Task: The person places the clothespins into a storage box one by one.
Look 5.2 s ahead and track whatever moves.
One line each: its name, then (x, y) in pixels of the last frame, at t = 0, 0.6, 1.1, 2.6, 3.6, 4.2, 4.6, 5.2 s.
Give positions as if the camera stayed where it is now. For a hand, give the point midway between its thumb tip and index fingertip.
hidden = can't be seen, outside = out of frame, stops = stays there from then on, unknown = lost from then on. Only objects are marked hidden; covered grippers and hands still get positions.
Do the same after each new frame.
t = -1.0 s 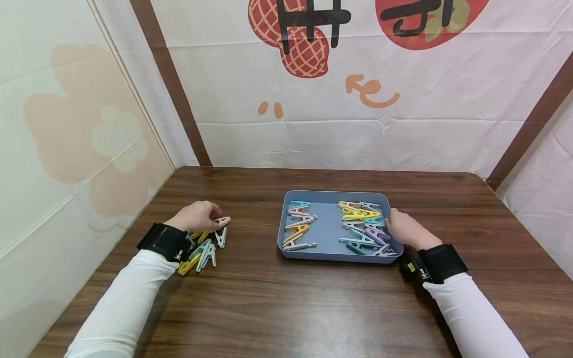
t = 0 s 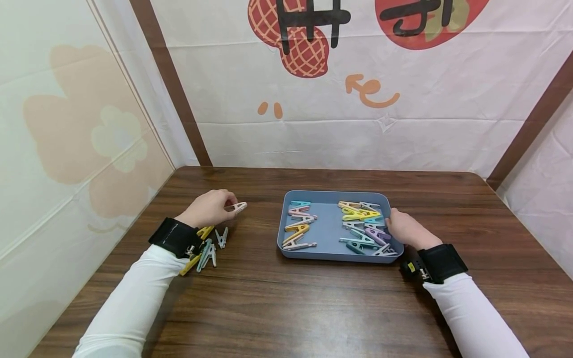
pale pink clothespin: (238, 208) (296, 221) (324, 243) (321, 249) stops
left hand: (225, 210) (287, 223) (309, 245) (305, 249) (262, 213) (205, 209) (188, 221) (182, 226)

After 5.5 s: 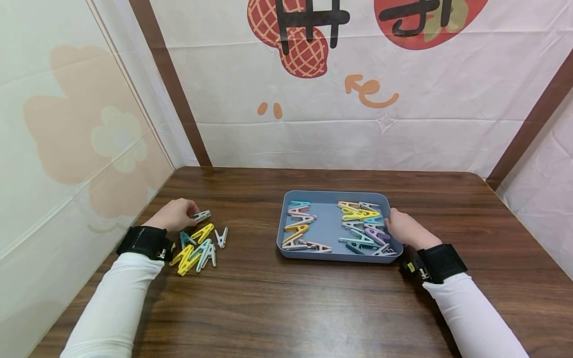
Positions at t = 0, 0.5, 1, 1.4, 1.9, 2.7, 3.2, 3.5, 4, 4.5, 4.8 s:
pale gray clothespin: (201, 216) (250, 191) (308, 194) (322, 205) (326, 208) (325, 206) (320, 206) stops
left hand: (186, 220) (234, 195) (292, 196) (306, 203) (312, 200) (310, 201) (282, 205) (246, 207) (199, 219) (194, 232) (193, 235)

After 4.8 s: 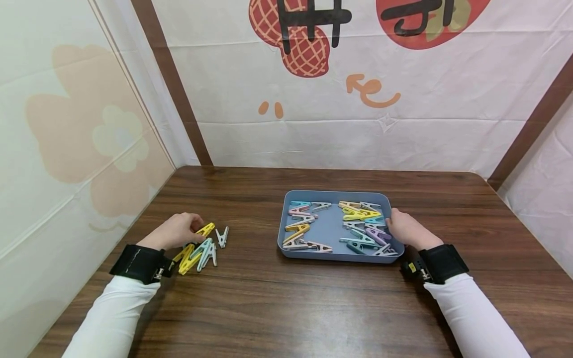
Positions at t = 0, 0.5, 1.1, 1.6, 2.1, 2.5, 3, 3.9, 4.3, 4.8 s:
yellow clothespin: (206, 230) (205, 230) (230, 207) (280, 192) (322, 195) (336, 206) (337, 213) stops
left hand: (194, 234) (192, 235) (215, 210) (267, 194) (308, 197) (319, 206) (319, 211) (326, 208) (301, 208) (255, 206)

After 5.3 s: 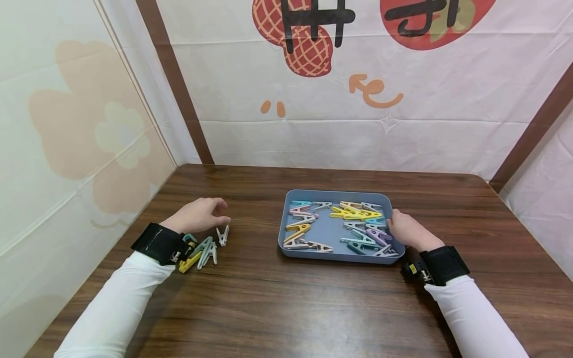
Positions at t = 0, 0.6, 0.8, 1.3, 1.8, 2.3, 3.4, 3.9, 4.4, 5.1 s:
white clothespin: (223, 236) (224, 236) (226, 235) (234, 227) (272, 202) (309, 205) (331, 211) (331, 211) (325, 213) (325, 213)
left hand: (217, 213) (213, 227) (214, 229) (220, 226) (258, 205) (298, 208) (315, 215) (314, 215) (298, 203) (215, 191)

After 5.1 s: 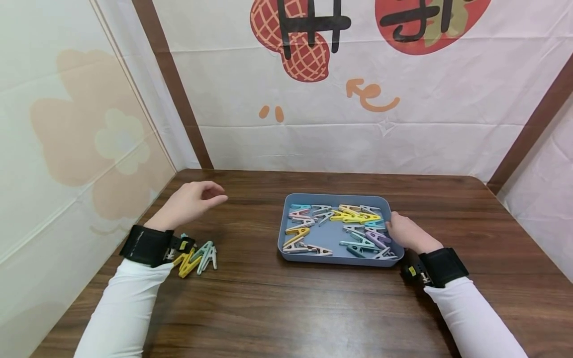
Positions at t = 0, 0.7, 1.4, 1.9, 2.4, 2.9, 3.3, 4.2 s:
turquoise clothespin: (187, 240) (187, 240) (187, 238) (192, 233) (198, 218) (224, 204) (265, 207) (331, 246)
left hand: (215, 195) (179, 228) (179, 246) (177, 244) (181, 224) (206, 210) (246, 212) (312, 247)

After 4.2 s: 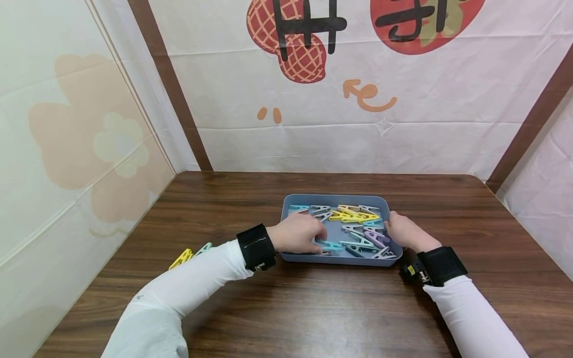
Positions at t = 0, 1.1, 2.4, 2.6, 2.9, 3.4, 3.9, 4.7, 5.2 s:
left hand: (311, 247) (316, 248) (312, 238) (306, 227) (274, 213) (203, 228) (178, 253) (168, 259) (163, 266)

